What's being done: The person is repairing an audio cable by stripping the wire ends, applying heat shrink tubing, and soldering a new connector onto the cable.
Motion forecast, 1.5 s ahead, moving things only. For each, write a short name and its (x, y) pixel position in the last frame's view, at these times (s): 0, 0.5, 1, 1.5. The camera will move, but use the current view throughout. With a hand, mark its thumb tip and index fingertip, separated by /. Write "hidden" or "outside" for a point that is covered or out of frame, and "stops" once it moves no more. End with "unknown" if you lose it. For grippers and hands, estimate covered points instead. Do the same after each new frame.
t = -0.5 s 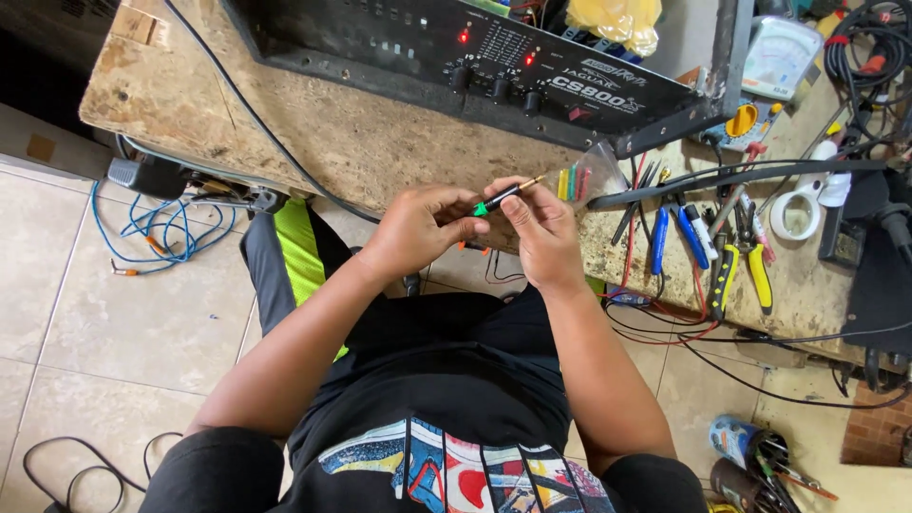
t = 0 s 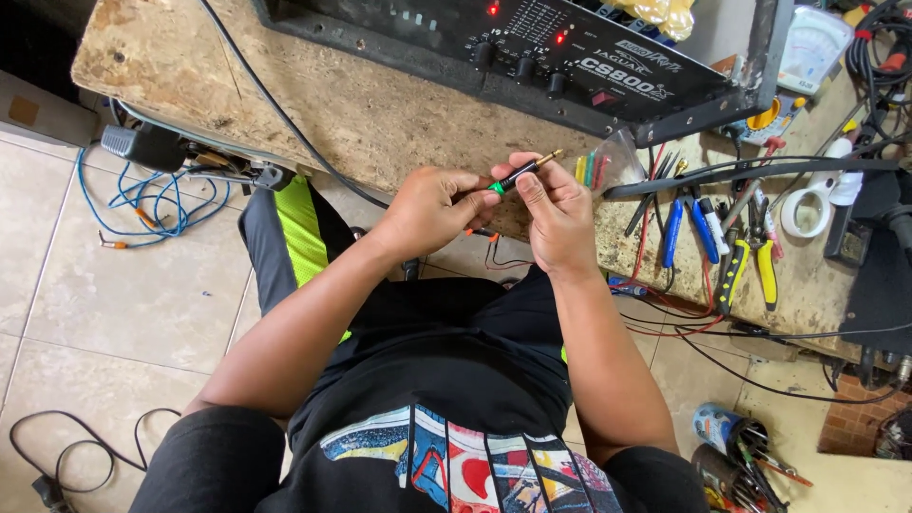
left hand: (491, 190)/(498, 185) (495, 194)/(498, 187) (494, 192)/(484, 221) (492, 194)/(481, 223)

